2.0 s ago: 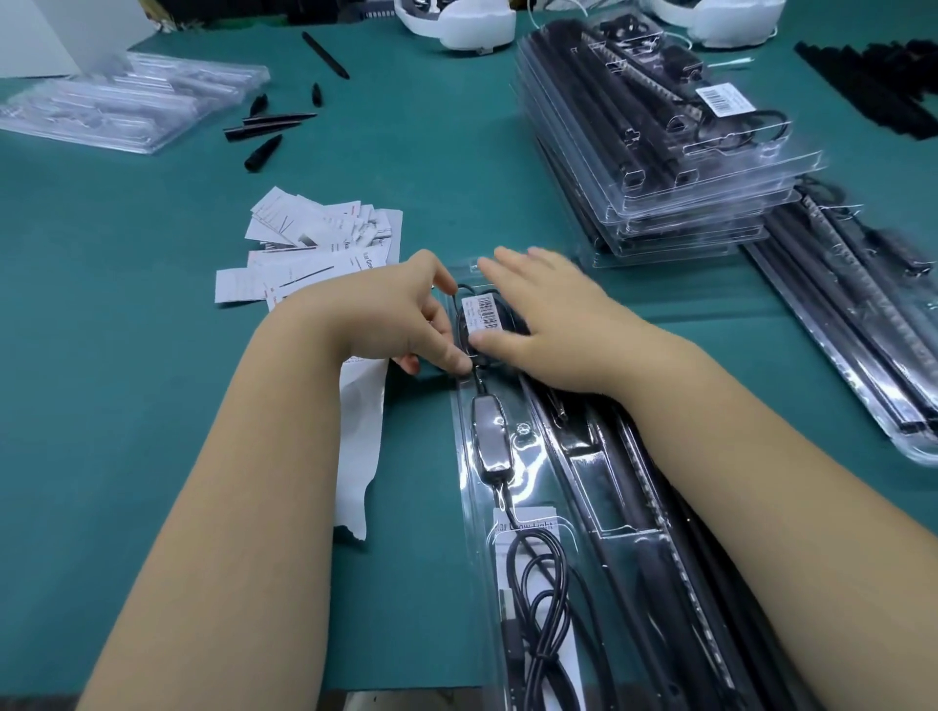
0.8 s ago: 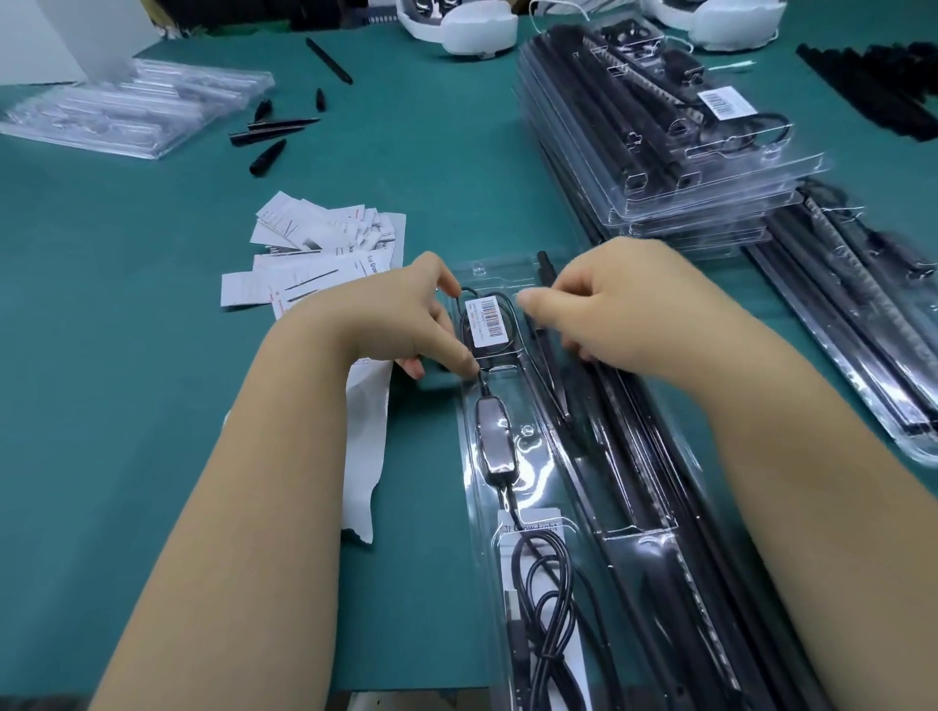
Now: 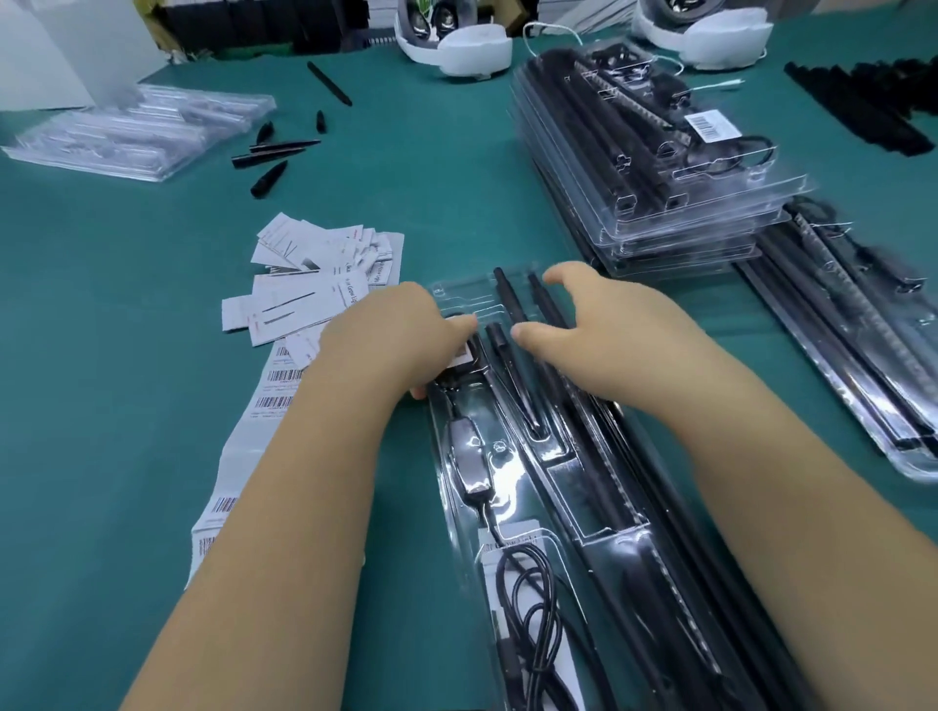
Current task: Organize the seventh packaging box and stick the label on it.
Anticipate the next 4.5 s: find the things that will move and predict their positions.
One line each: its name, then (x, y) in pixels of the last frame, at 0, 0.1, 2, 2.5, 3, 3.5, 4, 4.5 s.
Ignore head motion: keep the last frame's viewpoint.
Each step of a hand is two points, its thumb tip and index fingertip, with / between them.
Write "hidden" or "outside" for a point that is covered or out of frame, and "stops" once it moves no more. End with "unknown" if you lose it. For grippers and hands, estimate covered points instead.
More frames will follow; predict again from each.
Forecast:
clear blister pack with barcode label: (586, 513) (579, 507) hidden (484, 174) (486, 208) (452, 249) (391, 283) (607, 151)
left hand: (467, 308)/(426, 348) (449, 298)/(417, 335) unknown
right hand: (509, 316)/(541, 265) (504, 319)/(526, 240) unknown

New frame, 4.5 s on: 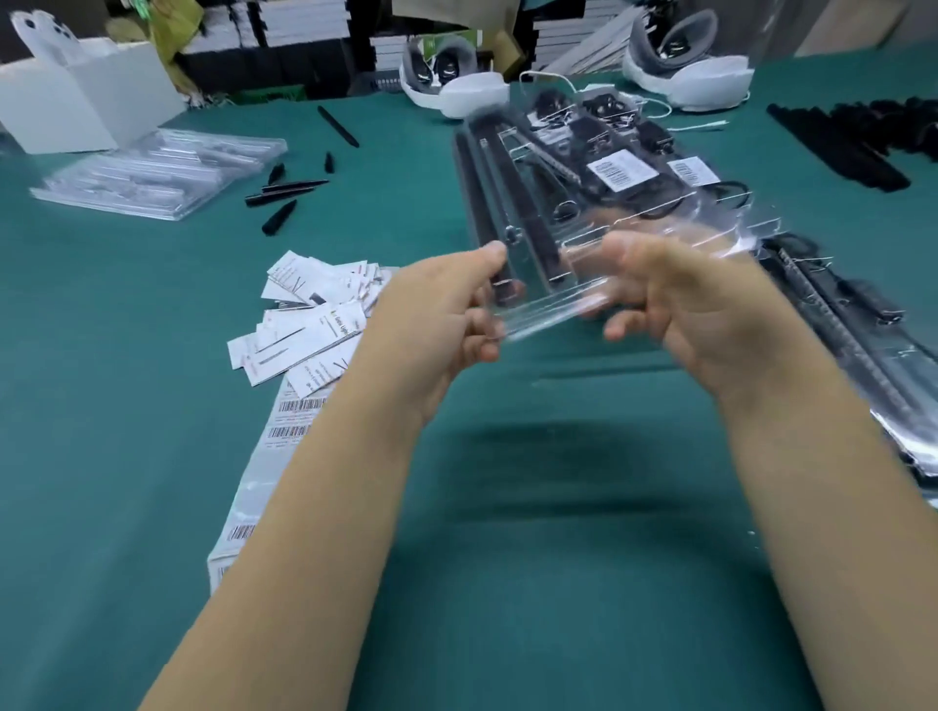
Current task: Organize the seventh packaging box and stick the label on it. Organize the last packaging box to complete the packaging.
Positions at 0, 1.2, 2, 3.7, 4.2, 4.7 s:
clear blister pack with barcode label: (586, 205) (639, 152) (645, 149) hidden (468, 254) (465, 236)
clear blister pack without label: (865, 352) (865, 352) (865, 352) hidden (658, 374) (486, 335)
black USB cable: hidden hidden hidden hidden (784, 586) (635, 641)
left hand: (499, 256)/(510, 277) (574, 183)/(551, 213) (638, 343)/(637, 360) unknown
right hand: (599, 240)/(584, 243) (779, 203)/(774, 193) (864, 343)/outside unknown

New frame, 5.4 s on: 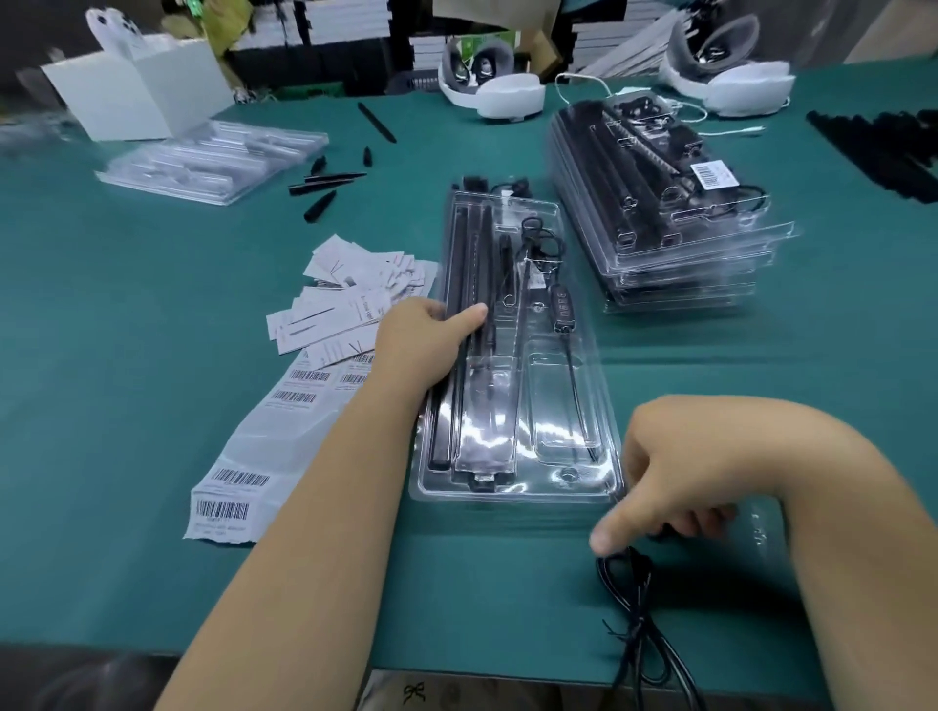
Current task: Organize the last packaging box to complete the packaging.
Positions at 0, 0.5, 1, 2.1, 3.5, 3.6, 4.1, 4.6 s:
clear blister pack without label: (513, 344) (487, 347) (481, 361) (489, 360) stops
black USB cable: (633, 594) (686, 470) (688, 412) (725, 306) (634, 327) (670, 316) (660, 321) (620, 367)
left hand: (482, 297)/(453, 308) (438, 296)/(416, 295) (423, 308)/(411, 298) (593, 353)/(585, 303) (649, 333)/(642, 351) (646, 338)/(612, 375) (582, 362)/(598, 355) (598, 386)/(622, 296)
right hand: (589, 556)/(661, 531) (603, 408)/(631, 426) (596, 328)/(602, 351) (705, 231)/(709, 239) (615, 281)/(601, 288) (650, 266)/(634, 281) (654, 273)/(636, 297) (599, 352)/(616, 370)

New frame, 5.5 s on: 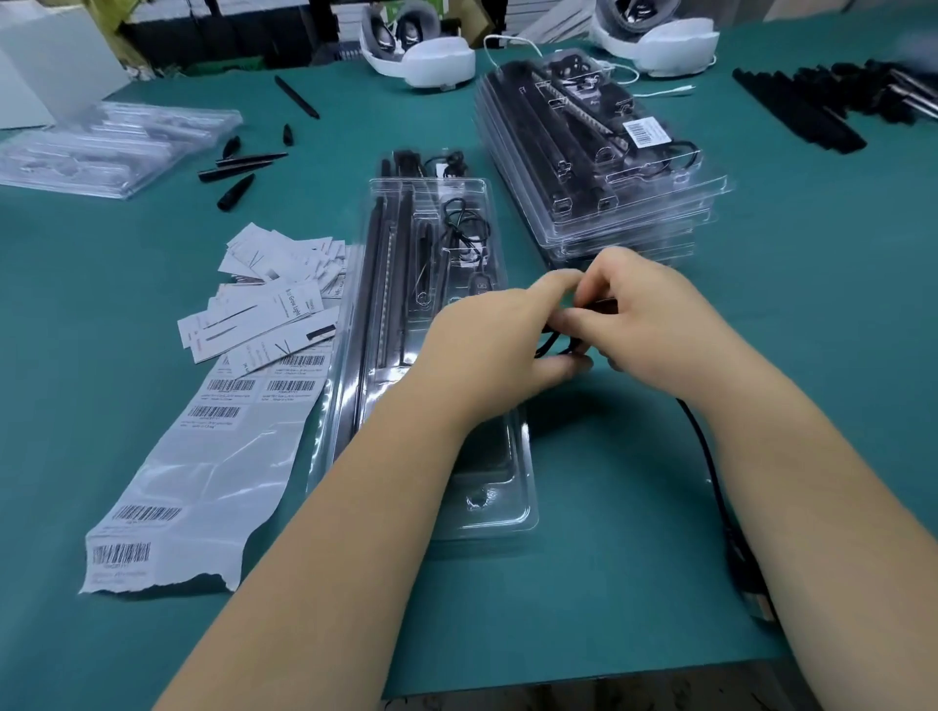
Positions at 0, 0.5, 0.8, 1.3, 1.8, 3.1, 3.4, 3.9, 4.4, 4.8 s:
black USB cable: (579, 323) (548, 275) (548, 282) (540, 287) (524, 276) (546, 303) (549, 313) (554, 327) (559, 340) (550, 335)
left hand: (588, 354)/(582, 305) (553, 284)/(526, 320) (576, 278)/(523, 326) (596, 317)/(573, 315) (541, 289)/(541, 324) (595, 309)/(561, 348) (541, 308)/(532, 330) (539, 334)/(536, 342) (586, 355)/(538, 278) (535, 393)/(473, 388)
right hand: (548, 311)/(578, 310) (627, 230)/(606, 254) (610, 229)/(592, 219) (586, 248)/(591, 225) (552, 278)/(525, 236) (561, 234)/(556, 302) (534, 286)/(529, 272) (576, 336)/(575, 319) (563, 319)/(594, 369) (568, 315)/(593, 365)

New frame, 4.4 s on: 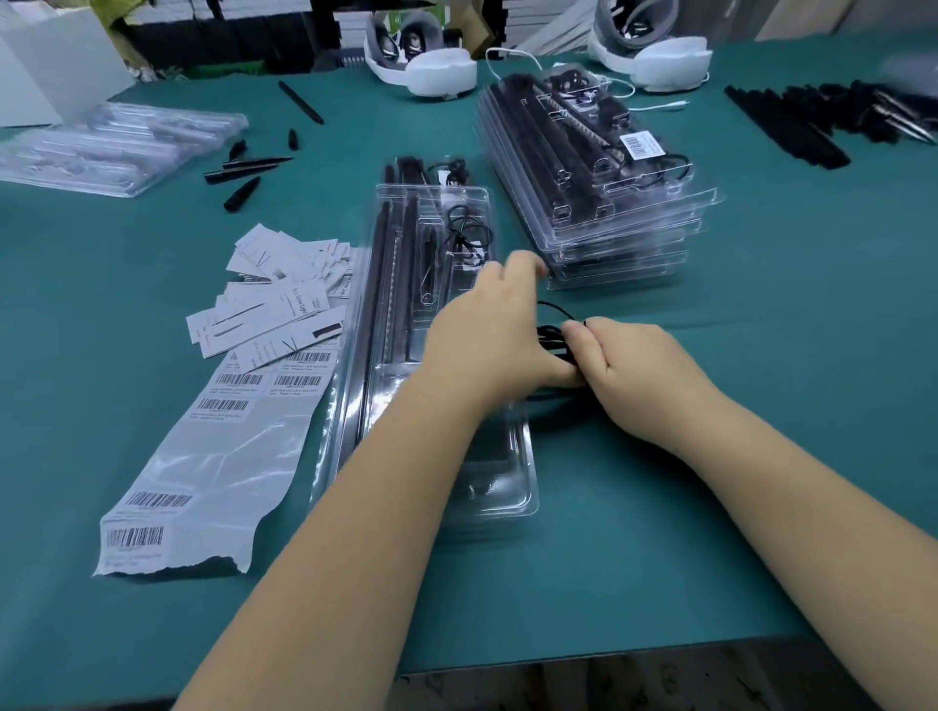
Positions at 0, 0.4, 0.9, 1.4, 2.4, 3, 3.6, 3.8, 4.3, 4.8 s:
black USB cable: (557, 340) (550, 335) (528, 350) (471, 411) (473, 418) (478, 412) (482, 415) (487, 420) (478, 411) (464, 386)
left hand: (583, 355)/(538, 280) (534, 389)/(475, 384) (511, 372)/(453, 370) (499, 369)/(445, 371) (511, 374)/(444, 368) (513, 375)/(445, 364) (491, 377)/(481, 358) (499, 395)/(480, 360) (502, 397)/(470, 351) (314, 297)/(334, 269)
right hand: (561, 320)/(591, 368) (566, 316)/(589, 364) (549, 334)/(558, 371) (473, 387)/(479, 359) (468, 373)/(494, 400) (500, 461)/(473, 410) (509, 436)/(475, 414) (511, 439)/(558, 412) (512, 427)/(519, 407) (506, 447)/(498, 413)

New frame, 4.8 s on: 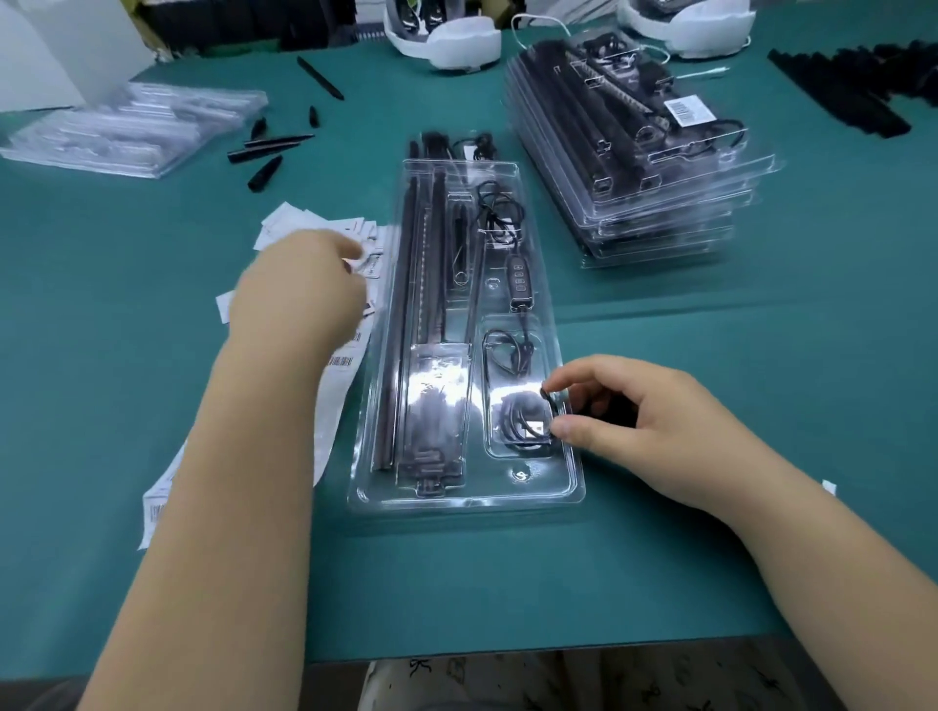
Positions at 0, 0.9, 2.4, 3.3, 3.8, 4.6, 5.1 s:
white instruction card: hidden (563, 353) (642, 355) (631, 363) (631, 369) (588, 396) (601, 375)
left hand: (345, 276)/(364, 248) (550, 339)/(530, 377) (534, 437)/(501, 455) (534, 435)/(499, 455) (537, 435)/(497, 453) (538, 434)/(503, 452) (544, 441)/(504, 456)
right hand: (546, 430)/(538, 396) (555, 411)/(546, 330) (643, 372)/(645, 374) (631, 388)/(643, 380) (624, 388)/(625, 305) (597, 417)/(551, 365) (614, 398)/(565, 346)

